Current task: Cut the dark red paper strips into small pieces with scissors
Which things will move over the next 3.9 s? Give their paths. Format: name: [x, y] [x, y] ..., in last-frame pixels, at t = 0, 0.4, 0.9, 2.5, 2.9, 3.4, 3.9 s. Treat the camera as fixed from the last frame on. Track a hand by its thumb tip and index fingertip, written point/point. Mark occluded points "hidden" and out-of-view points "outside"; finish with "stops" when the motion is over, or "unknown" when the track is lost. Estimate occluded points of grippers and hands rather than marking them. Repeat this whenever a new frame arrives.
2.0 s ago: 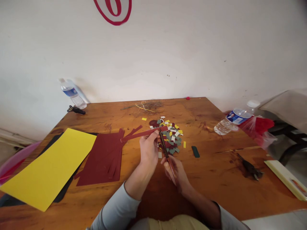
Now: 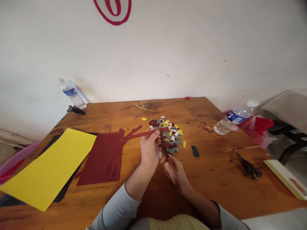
left hand: [162, 129]/[158, 134] [162, 129]/[158, 135] [162, 130]/[159, 134] [164, 130]/[160, 137] [158, 129]/[153, 137] [156, 127]/[152, 136] [158, 129]/[155, 135]

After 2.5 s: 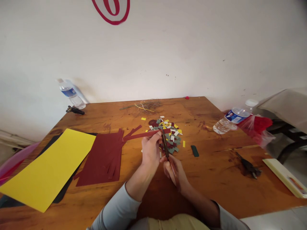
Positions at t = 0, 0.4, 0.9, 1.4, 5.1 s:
left hand: [164, 130]/[160, 137] [157, 129]/[152, 137] [156, 127]/[151, 136] [157, 129]/[155, 135] [159, 129]/[155, 133]

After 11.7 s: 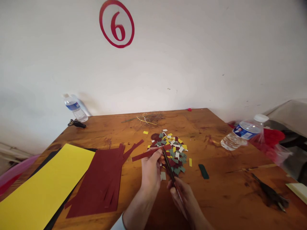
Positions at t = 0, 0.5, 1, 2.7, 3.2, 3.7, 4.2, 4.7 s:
right hand: [165, 185]/[170, 192] [171, 182]/[168, 191] [167, 184]/[169, 192] unknown

